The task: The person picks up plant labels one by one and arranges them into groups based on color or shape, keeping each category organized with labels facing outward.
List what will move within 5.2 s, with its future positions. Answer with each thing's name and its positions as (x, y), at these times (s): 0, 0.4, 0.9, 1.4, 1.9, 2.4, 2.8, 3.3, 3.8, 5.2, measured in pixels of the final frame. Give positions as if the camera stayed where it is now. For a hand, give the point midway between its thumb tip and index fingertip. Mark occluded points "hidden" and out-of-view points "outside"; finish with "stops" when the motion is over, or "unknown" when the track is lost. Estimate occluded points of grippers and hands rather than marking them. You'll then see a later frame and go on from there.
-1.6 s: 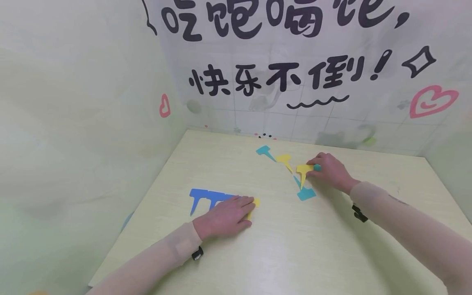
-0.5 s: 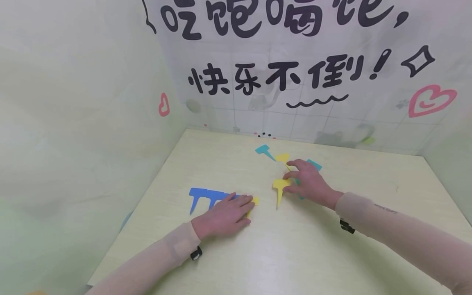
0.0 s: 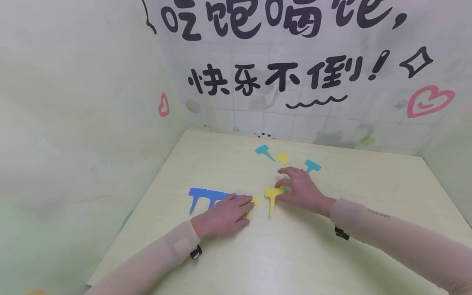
yellow T-shaped plant label: (273, 196) (269, 203) stops
right hand: (269, 194) (265, 202) (265, 205) (266, 201) (281, 170) (282, 169) (281, 166) (278, 158) (279, 162) (285, 162)

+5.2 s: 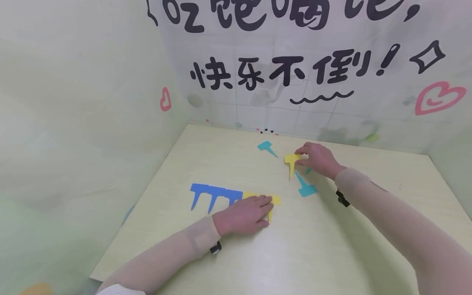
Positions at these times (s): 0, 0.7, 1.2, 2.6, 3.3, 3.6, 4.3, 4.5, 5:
yellow T-shaped plant label: (292, 162) (291, 178) (291, 199) (297, 205) stops
teal T-shaped plant label: (306, 188) (306, 188) (306, 188) (306, 188) (310, 183) (312, 185) (315, 185) (315, 185) (321, 185)
left hand: (264, 213) (265, 213) (265, 215) (281, 215) (287, 216) stops
right hand: (288, 159) (288, 176) (287, 196) (305, 191) (304, 187) (307, 189) (308, 186) (310, 185) (313, 180)

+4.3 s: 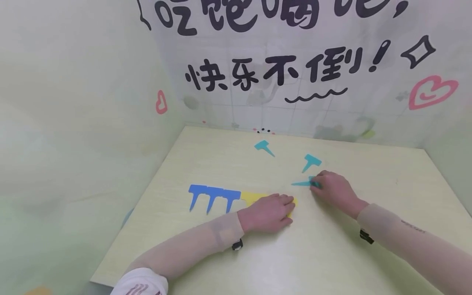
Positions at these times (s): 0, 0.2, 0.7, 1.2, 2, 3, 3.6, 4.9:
teal T-shaped plant label: (310, 183) (311, 183) (316, 182) (317, 182) (320, 185) (323, 190) (311, 202) (306, 207)
left hand: (285, 213) (285, 214) (286, 214) (287, 213) (286, 214) (286, 213) (285, 213) (275, 207)
right hand: (304, 184) (306, 183) (310, 178) (308, 184) (311, 184) (320, 188) (307, 199) (296, 176)

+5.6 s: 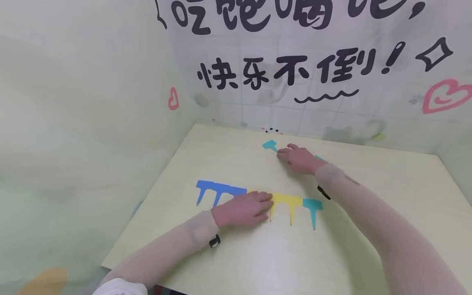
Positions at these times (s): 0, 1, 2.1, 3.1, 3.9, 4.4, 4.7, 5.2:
teal T-shaped plant label: (271, 147) (279, 155) (283, 158) (287, 160) (292, 160) (305, 163) (314, 169) (330, 189)
right hand: (276, 157) (281, 155) (277, 158) (280, 159) (287, 156) (301, 160) (310, 167) (326, 186)

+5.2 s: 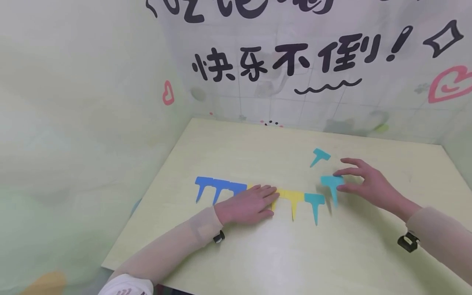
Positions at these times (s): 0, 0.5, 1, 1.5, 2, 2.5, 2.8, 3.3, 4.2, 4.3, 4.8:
teal T-shaped plant label: (333, 184) (340, 200) (337, 204) stops
teal T-shaped plant label: (320, 156) (320, 156) (320, 156) (320, 156) (320, 156) (324, 153) (323, 154) (322, 152) (325, 158) (328, 159) (345, 172)
right hand: (328, 182) (336, 197) (332, 203) (331, 188) (317, 160) (311, 152) (310, 156) (310, 154) (318, 158) (320, 158) (333, 171)

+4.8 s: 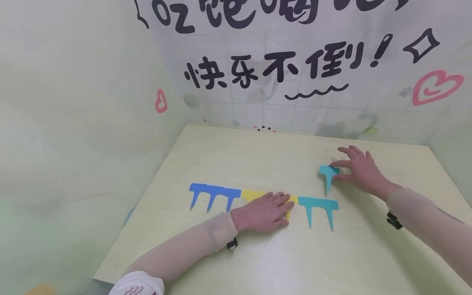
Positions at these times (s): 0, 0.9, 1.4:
teal T-shaped plant label: (329, 174) (352, 204) (352, 208)
right hand: (324, 173) (345, 202) (344, 206)

